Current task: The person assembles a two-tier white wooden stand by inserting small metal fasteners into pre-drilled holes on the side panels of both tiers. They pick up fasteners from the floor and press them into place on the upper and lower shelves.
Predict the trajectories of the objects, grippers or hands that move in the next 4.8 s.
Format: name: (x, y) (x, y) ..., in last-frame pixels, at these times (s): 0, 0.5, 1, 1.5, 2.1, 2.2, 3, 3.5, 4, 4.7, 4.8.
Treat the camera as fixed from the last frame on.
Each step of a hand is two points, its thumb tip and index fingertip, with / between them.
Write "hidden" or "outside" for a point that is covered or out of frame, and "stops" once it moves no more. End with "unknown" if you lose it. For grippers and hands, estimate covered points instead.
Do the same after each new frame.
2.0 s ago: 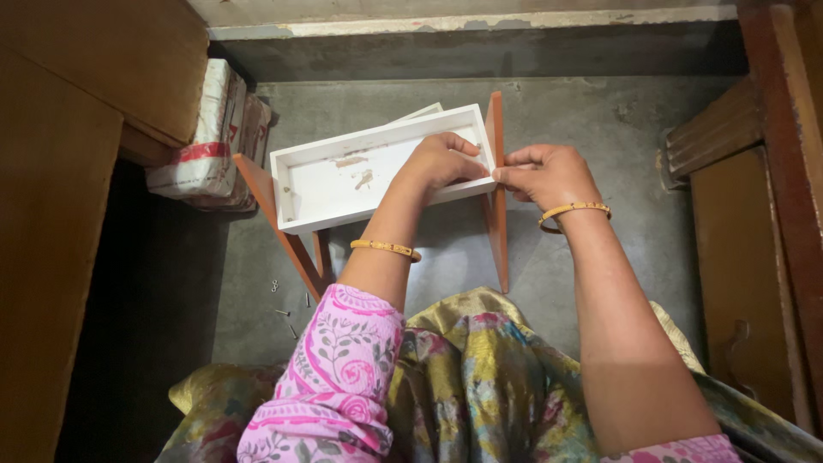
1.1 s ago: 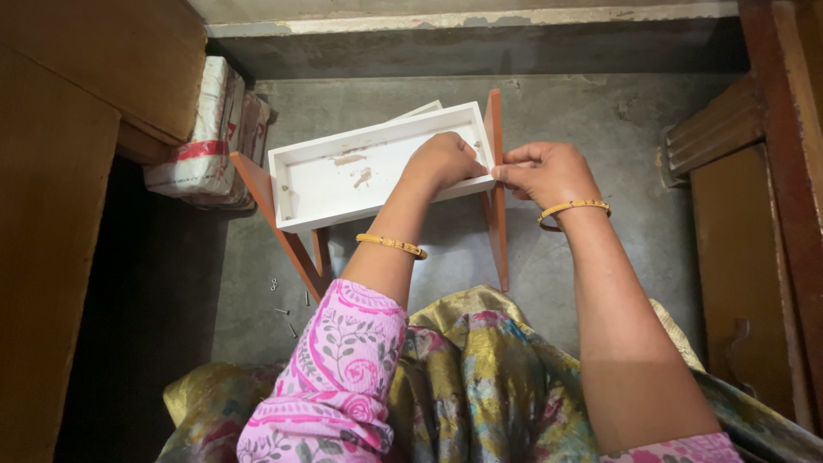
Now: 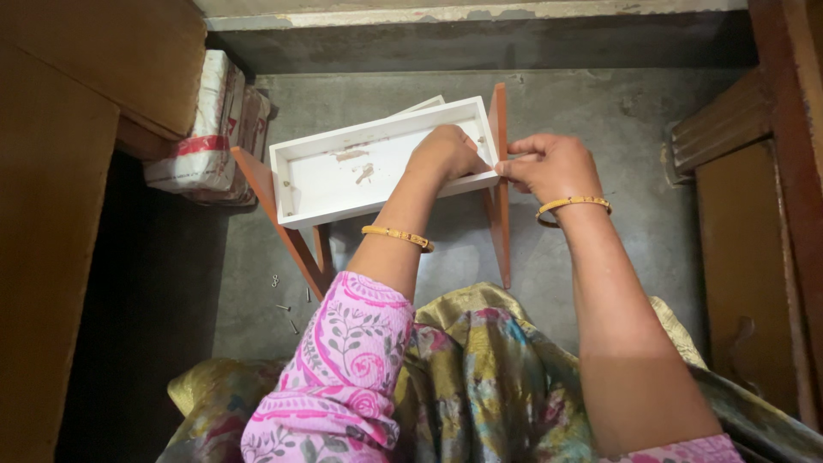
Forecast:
wooden stand with white tray and brown side panels: (382, 165) (381, 164) (379, 163) (379, 163) (380, 163) (380, 164) (384, 148) (361, 115) (352, 83) (353, 93) (353, 93)
white wooden tray: (426, 104) (426, 104) (426, 104) (426, 104) (426, 104) (426, 104) (426, 104) (426, 104) (426, 104) (377, 198) (380, 209)
left hand: (485, 175)/(471, 162) (484, 172)/(469, 152) (481, 141)/(476, 157) (482, 146)/(473, 145) (479, 139)/(474, 139) (478, 140)/(474, 137) (315, 259)/(283, 250) (298, 237)/(280, 220) (284, 210)/(261, 192) (355, 260)/(349, 232) (359, 268)/(354, 241)
right hand: (501, 169)/(513, 153) (502, 168)/(514, 152) (498, 164)/(500, 141) (497, 164)/(500, 143) (496, 165)/(498, 145) (496, 165)/(497, 145) (470, 187)/(496, 165) (460, 169)/(471, 158) (449, 144)/(461, 134) (413, 235)/(414, 223) (415, 241)/(418, 235)

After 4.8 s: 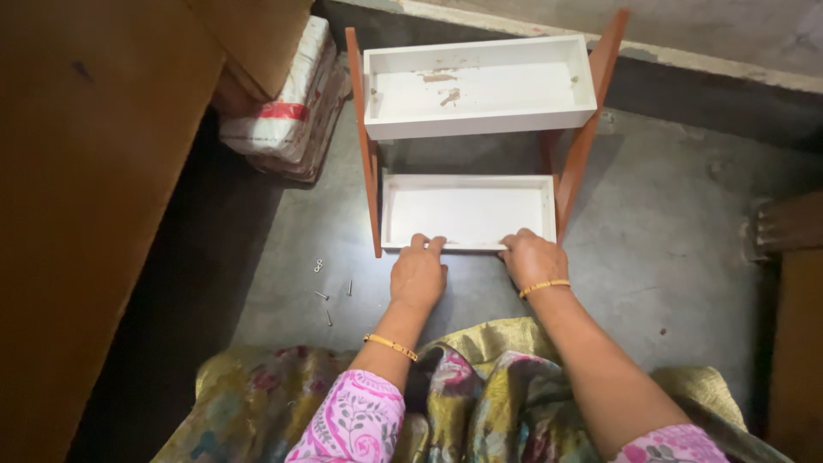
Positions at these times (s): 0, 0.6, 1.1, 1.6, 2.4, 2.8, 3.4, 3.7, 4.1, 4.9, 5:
white wooden tray: (468, 213) (472, 231) (472, 232) (463, 222) (464, 268) (469, 244) (475, 239) (477, 234) stops
small metal bolt: (350, 288) (350, 288) hidden hidden (548, 235) (618, 199) (590, 207) (593, 206) (583, 207) (567, 208) (567, 208)
left hand: (443, 268)/(442, 240) (453, 263)/(459, 265) (364, 293)/(355, 284) (351, 282)/(348, 278) (546, 248)/(549, 251) (538, 277)/(541, 258) (522, 278)/(528, 272) (522, 275)/(531, 270) (531, 269)/(537, 265) stops
right hand: (502, 252)/(504, 246) (510, 278)/(510, 268) (507, 267)/(509, 259) (500, 256)/(500, 240) (567, 262)/(565, 253) (640, 203)/(633, 201) (601, 205)/(598, 202) (599, 205)/(595, 202) (593, 205)/(591, 201) (572, 212)/(573, 204) (567, 216)/(576, 204)

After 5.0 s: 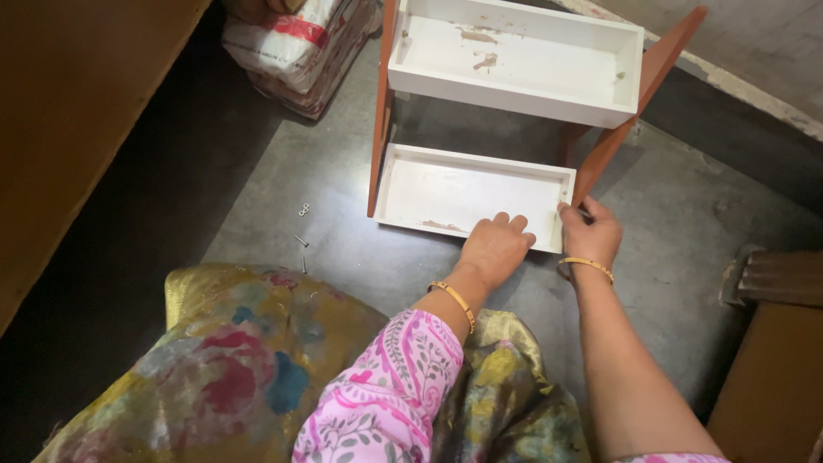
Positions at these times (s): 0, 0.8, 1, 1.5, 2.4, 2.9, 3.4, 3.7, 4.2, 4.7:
wooden stand with white tray and brown side panels: (514, 64) (517, 53) (517, 53) (517, 53) (517, 53) (536, 47) (529, 41) (529, 41) (530, 43) (531, 48)
small metal bolt: (567, 195) (565, 185) (564, 181) (564, 181) (564, 181) (576, 189) (573, 182) (573, 181) (574, 179) hidden
small metal nut: hidden hidden hidden (316, 199) (502, 187) (558, 193) (560, 187) stops
left hand: (515, 247)/(520, 248) (446, 212)/(446, 194) (343, 205)/(335, 194) (318, 205)/(314, 198) (503, 191)/(498, 189) (553, 194)/(553, 197) (556, 185)/(553, 188) (558, 187)/(554, 188) (559, 185)/(553, 186) (560, 188)/(556, 176)
right hand: (564, 205)/(575, 196) (514, 187)/(524, 180) (433, 201)/(433, 196) (402, 197)/(400, 190) (578, 184)/(593, 178) (569, 209)/(580, 195) (565, 204)/(575, 189) stops

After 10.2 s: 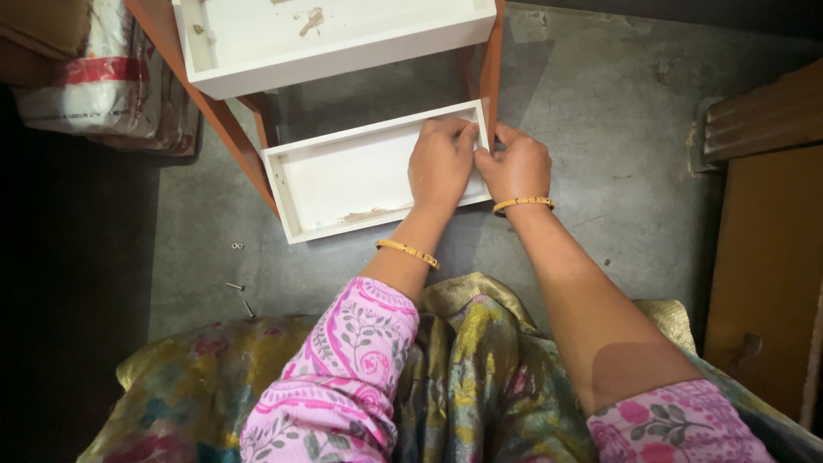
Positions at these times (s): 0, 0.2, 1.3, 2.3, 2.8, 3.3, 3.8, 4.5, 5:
white wooden tray: (377, 171) (377, 172) (395, 172) stops
small metal bolt: (248, 307) (248, 307) (248, 307) hidden hidden hidden (273, 266) (345, 239) (493, 174)
left hand: (471, 128)/(469, 129) (471, 128)/(469, 131) (351, 194)/(350, 179) (262, 277)/(244, 266) (254, 298)/(236, 291) (280, 307)/(267, 302) (276, 279)/(279, 266) (339, 227)/(336, 223) (457, 203)/(457, 191)
right hand: (479, 151)/(488, 126) (479, 151)/(487, 125) (392, 173)/(391, 151) (275, 254)/(271, 245) (282, 251)/(276, 243) (292, 257)/(286, 249) (306, 266)/(300, 256) (343, 250)/(343, 236) (507, 174)/(506, 158)

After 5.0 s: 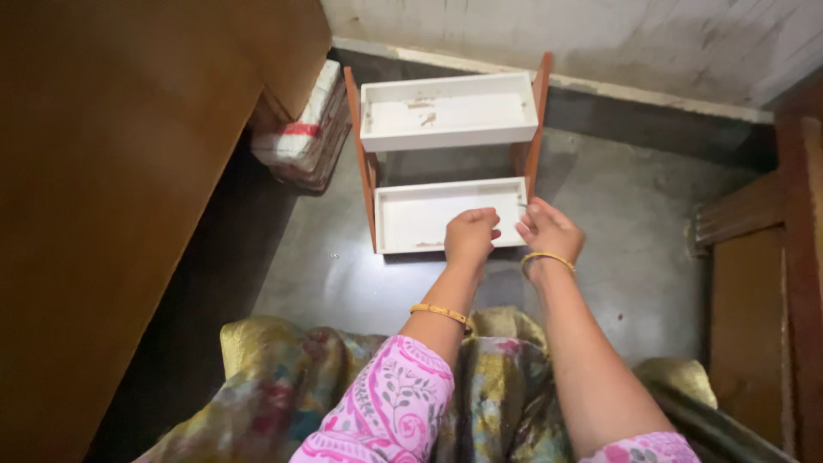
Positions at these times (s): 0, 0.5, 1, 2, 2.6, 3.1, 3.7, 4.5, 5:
white wooden tray: (447, 216) (447, 217) (449, 215) (438, 212) (442, 204) (440, 204) (434, 209) stops
small metal bolt: (523, 206) (540, 206) (535, 202) (523, 204) (525, 196) (528, 198) (519, 206) (510, 217) (509, 213)
left hand: (497, 218)/(497, 213) (507, 219)/(504, 205) (531, 227)/(519, 205) (521, 224)/(509, 216) (519, 217)/(519, 207) (518, 217)/(517, 211) (512, 244)/(502, 212) (494, 250)/(493, 240) (497, 240)/(497, 213)
right hand: (533, 207)/(533, 199) (549, 207)/(550, 205) (546, 199)/(547, 196) (533, 203)/(536, 199) (533, 199)/(534, 195) (526, 206)/(528, 201) (524, 211)/(524, 208) stops

